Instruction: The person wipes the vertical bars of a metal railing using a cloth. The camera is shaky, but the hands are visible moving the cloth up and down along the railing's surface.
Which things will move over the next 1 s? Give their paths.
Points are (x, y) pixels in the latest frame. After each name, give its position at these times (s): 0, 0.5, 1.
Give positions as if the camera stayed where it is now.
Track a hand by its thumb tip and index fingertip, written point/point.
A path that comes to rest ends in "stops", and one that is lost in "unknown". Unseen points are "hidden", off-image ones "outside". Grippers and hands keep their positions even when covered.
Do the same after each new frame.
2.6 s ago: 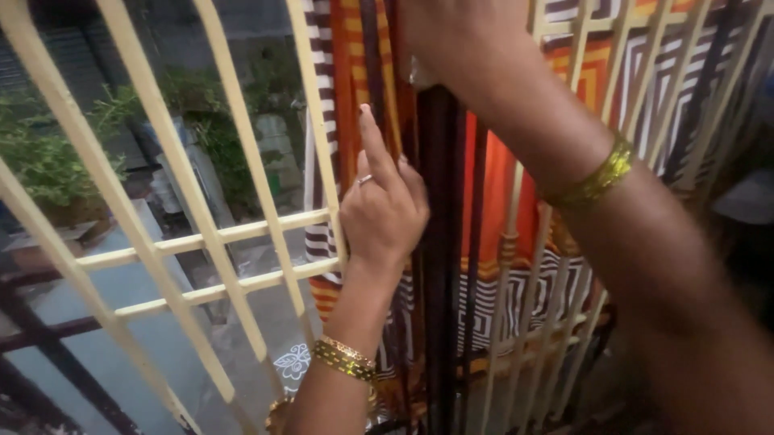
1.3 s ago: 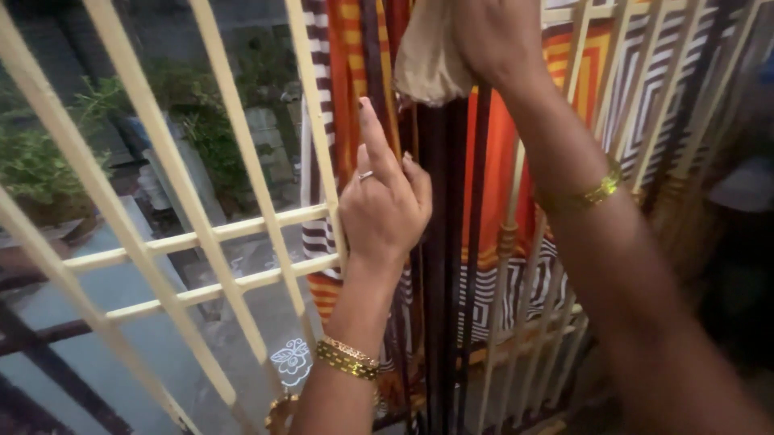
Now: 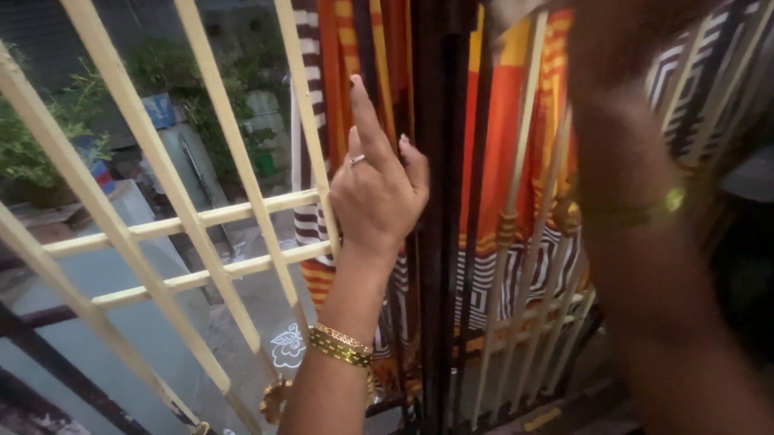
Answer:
beige cleaning cloth: hidden (479, 93) (478, 109)

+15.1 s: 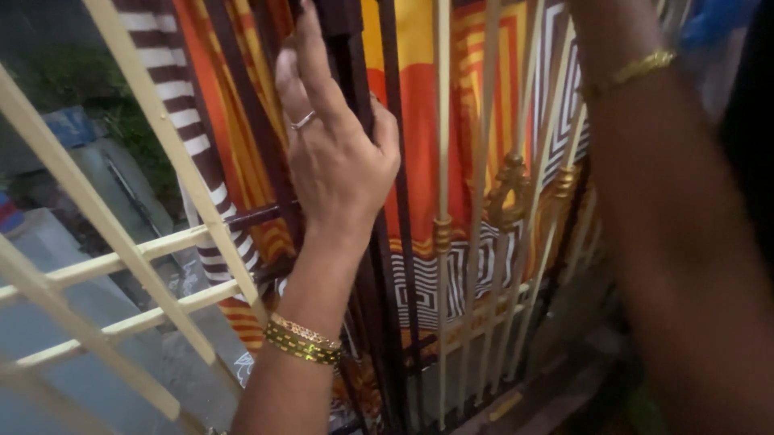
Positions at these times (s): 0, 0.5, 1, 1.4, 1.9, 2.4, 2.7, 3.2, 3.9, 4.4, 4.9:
beige cleaning cloth: hidden hidden (501, 49) (492, 44) (493, 87) (493, 44) (496, 123) (499, 209) (492, 194) (492, 173) (496, 167)
left hand: (365, 100)/(293, 28) (363, 96)/(283, 26) (364, 96)/(284, 21) (364, 97)/(289, 28) (354, 99)/(286, 26) (357, 107)/(298, 46) (352, 125)/(304, 58) (359, 150)/(323, 98) (359, 161)/(330, 117) (364, 173)/(338, 137) (373, 171)/(347, 127)

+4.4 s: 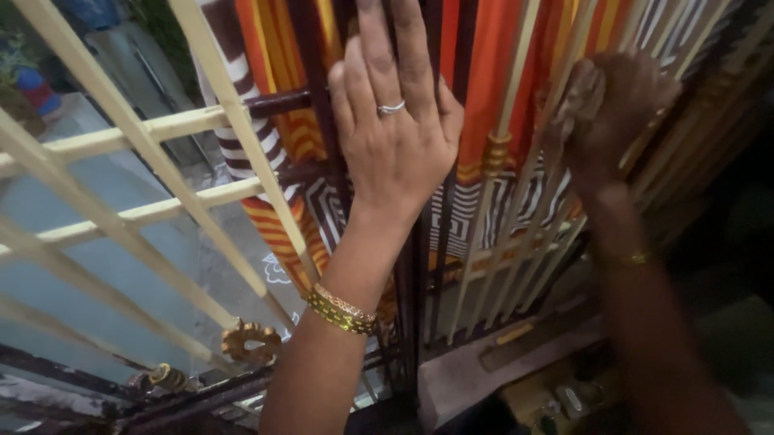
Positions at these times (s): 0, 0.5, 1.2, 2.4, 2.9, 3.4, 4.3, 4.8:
beige cleaning cloth: (578, 103) (593, 95) (567, 176) (464, 153) (463, 163) (494, 142) (459, 257) (409, 190)
left hand: (418, 88)/(391, 29) (429, 86)/(404, 16) (433, 105)/(414, 41) (418, 230)/(399, 188) (355, 289)/(351, 263) (359, 304)/(342, 268) (390, 277)/(354, 254) (383, 284)/(368, 251)
right hand: (577, 94)/(591, 67) (574, 74)/(611, 42) (530, 172)/(588, 132) (466, 132)/(473, 110) (497, 126)/(484, 120) (475, 151)/(499, 122) (435, 246)/(457, 217) (379, 213)/(391, 185)

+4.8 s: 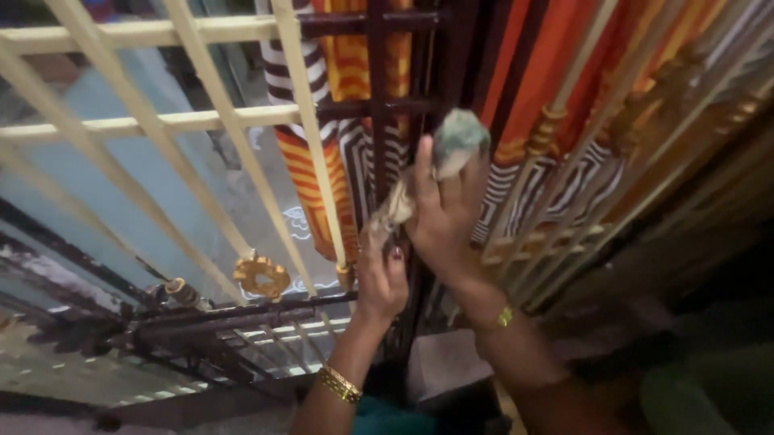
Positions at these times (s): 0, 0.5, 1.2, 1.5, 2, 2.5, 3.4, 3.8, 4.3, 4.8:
beige cleaning cloth: (441, 155) (440, 212) (435, 217) (434, 253) (441, 167) (440, 247) (435, 319) (459, 308) (462, 292) (433, 350)
left hand: (394, 250)/(385, 214) (396, 252)/(373, 220) (394, 254)/(373, 221) (397, 254)/(370, 220) (397, 255)/(371, 220) (403, 256)/(372, 220) (408, 270)/(373, 236) (420, 332)/(408, 298) (355, 343)/(359, 327) (322, 372)/(332, 357)
right hand: (405, 175)/(424, 145) (414, 230)/(424, 201) (415, 227)/(419, 202) (407, 265)/(415, 244) (398, 188)/(429, 156) (402, 262)/(419, 239) (432, 313)/(454, 272) (490, 294)/(435, 258) (529, 269)/(485, 252) (506, 295)/(479, 272)

